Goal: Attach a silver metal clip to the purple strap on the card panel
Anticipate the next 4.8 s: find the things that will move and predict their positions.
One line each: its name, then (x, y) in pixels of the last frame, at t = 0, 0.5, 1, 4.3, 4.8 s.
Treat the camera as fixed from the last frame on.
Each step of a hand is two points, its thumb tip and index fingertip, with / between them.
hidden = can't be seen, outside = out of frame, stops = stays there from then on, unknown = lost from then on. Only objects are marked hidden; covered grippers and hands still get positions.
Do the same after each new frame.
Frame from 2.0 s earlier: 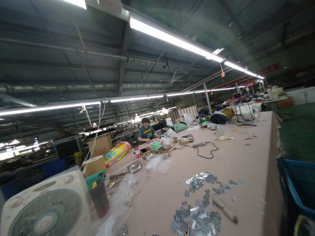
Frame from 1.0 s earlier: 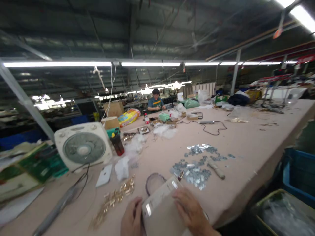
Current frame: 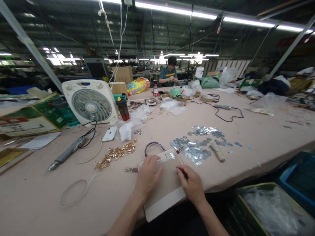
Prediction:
beige card panel with purple strap: (164, 185) (168, 178) (172, 175) hidden (173, 174)
left hand: (159, 165)/(160, 159) (165, 162)/(164, 159) (165, 161)/(163, 154) unknown
right hand: (179, 170)/(177, 168) (183, 167)/(179, 165) (203, 143)/(202, 140) (202, 128)/(204, 126) (225, 132)/(226, 131)

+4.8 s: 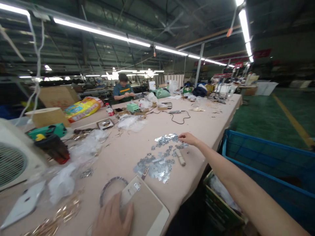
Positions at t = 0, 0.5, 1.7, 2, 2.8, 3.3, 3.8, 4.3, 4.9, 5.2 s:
beige card panel with purple strap: (139, 215) (135, 232) (135, 229) (135, 228) (133, 228) (132, 235) outside outside outside outside
small silver metal clip: hidden hidden hidden hidden (166, 157) (132, 189) (115, 208) (113, 209) (118, 209) (118, 208)
left hand: (129, 205)/(122, 193) (123, 209)/(115, 200) (125, 206)/(117, 199) (126, 205)/(118, 198) (125, 206)/(118, 199) (126, 212)/(118, 203) (124, 213)/(117, 204) (114, 216)/(116, 202) (111, 216)/(117, 202) (114, 214)/(116, 201)
right hand: (179, 137)/(180, 136) (172, 157)/(170, 156) (161, 163)/(160, 160) (165, 154)/(165, 155) (165, 160)/(167, 157) (134, 186)/(135, 187) (119, 206)/(119, 209) (119, 206)/(117, 208) (130, 197)/(125, 196) (152, 189)/(150, 186)

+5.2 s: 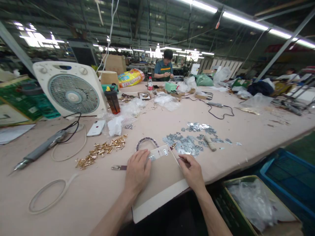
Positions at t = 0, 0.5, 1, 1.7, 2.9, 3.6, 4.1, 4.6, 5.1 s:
beige card panel with purple strap: (158, 182) (159, 182) (159, 179) (161, 160) (155, 179) (154, 176) (154, 177) (158, 178) (157, 179)
grey cylindrical hand tool: (210, 143) (210, 143) (214, 142) (194, 141) (178, 149) (173, 149) (169, 147) (177, 146) (167, 141)
left hand: (149, 160)/(151, 152) (156, 160)/(158, 150) (150, 159)/(150, 152) (167, 158)/(166, 150) (164, 152)/(166, 150) (164, 151)/(165, 151) (161, 152)/(166, 153) (169, 158)/(165, 148) (168, 157)/(165, 152)
right hand: (181, 159)/(179, 156) (194, 157)/(191, 152) (207, 140)/(211, 138) (203, 130)/(193, 131) (187, 139)/(180, 144) (182, 139)/(175, 145) (173, 138)/(167, 144) (188, 136)/(182, 140) (168, 126)/(165, 134)

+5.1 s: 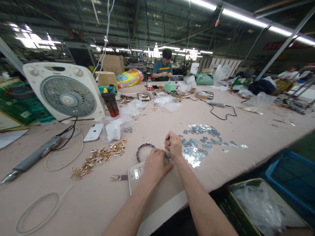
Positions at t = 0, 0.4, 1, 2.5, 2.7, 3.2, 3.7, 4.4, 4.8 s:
grey cylindrical hand tool: (169, 147) (168, 151) (167, 155) (186, 172) (173, 165) (165, 162) (161, 164) (154, 164) (151, 161)
left hand: (171, 165)/(167, 158) (170, 164)/(166, 158) (171, 165)/(167, 159) (154, 172)/(154, 161) (152, 165)/(155, 160) (152, 167)/(154, 160) (150, 166)/(152, 159) (150, 165)/(152, 160) (152, 172)/(151, 162)
right hand: (170, 131)/(167, 139) (174, 136)/(170, 145) (175, 139)/(171, 150) (193, 155)/(185, 163) (182, 146)/(176, 153) (176, 147)/(171, 156) (172, 150)/(166, 160) (162, 154)/(155, 162) (156, 149)/(152, 159)

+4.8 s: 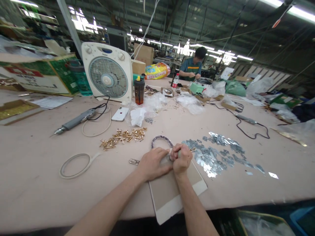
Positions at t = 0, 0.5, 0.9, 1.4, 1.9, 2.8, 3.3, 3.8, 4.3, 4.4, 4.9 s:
beige card panel with purple strap: (172, 184) (174, 186) (173, 186) (174, 211) (175, 208) (174, 208) (174, 207) (173, 208) (174, 210) (173, 207) (174, 212)
grey cylindrical hand tool: (176, 155) (175, 148) (175, 152) (203, 166) (180, 172) (182, 175) (175, 177) (174, 174) (186, 173) (187, 173) (179, 175)
small silver metal clip: hidden hidden (171, 160) (171, 178) (171, 176) (172, 176) (172, 176) (171, 176) (171, 176) (171, 175) hidden
left hand: (171, 166)/(171, 156) (173, 170)/(171, 155) (173, 168)/(172, 155) (177, 190)/(175, 167) (176, 187)/(174, 170) (176, 189)/(173, 167) (175, 186)/(172, 172) (176, 188)/(171, 172) (176, 189)/(173, 166) (175, 189)/(173, 166) (175, 190)/(174, 169)
right hand: (184, 146)/(176, 153) (178, 131)/(174, 140) (178, 136)/(173, 144) (217, 148)/(209, 158) (188, 153)/(182, 164) (190, 160)/(183, 172) (179, 166)/(174, 178) (180, 158)/(174, 170) (197, 153)/(190, 166) (199, 154)/(192, 166) (188, 154)/(182, 165)

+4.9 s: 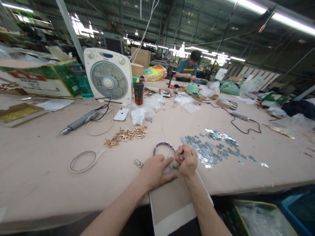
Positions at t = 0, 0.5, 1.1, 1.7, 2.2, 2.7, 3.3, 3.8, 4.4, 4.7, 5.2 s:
grey cylindrical hand tool: (178, 161) (175, 162) (181, 158) (176, 169) (173, 164) (173, 160) (180, 162) (173, 166) (175, 166) (184, 164) (174, 171)
small silver metal clip: hidden hidden (172, 165) hidden hidden hidden (172, 166) (172, 166) (172, 168) (173, 168) (166, 172)
left hand: (176, 177)/(173, 160) (176, 177)/(172, 162) (176, 176)/(172, 159) (176, 177)/(173, 159) (175, 177)/(171, 165) (175, 176)/(172, 165) (176, 176)/(172, 164) (175, 175)/(170, 166) (176, 176)/(172, 165) (159, 166)/(160, 154) (155, 172)/(160, 163)
right hand: (185, 143)/(180, 154) (179, 144)/(176, 156) (189, 145)/(184, 157) (187, 158)/(182, 169) (180, 149)/(176, 161) (173, 145)/(170, 157) (184, 151)/(179, 163) (177, 155)/(175, 169) (181, 153)/(177, 165) (198, 151)/(193, 158) (186, 156)/(180, 167)

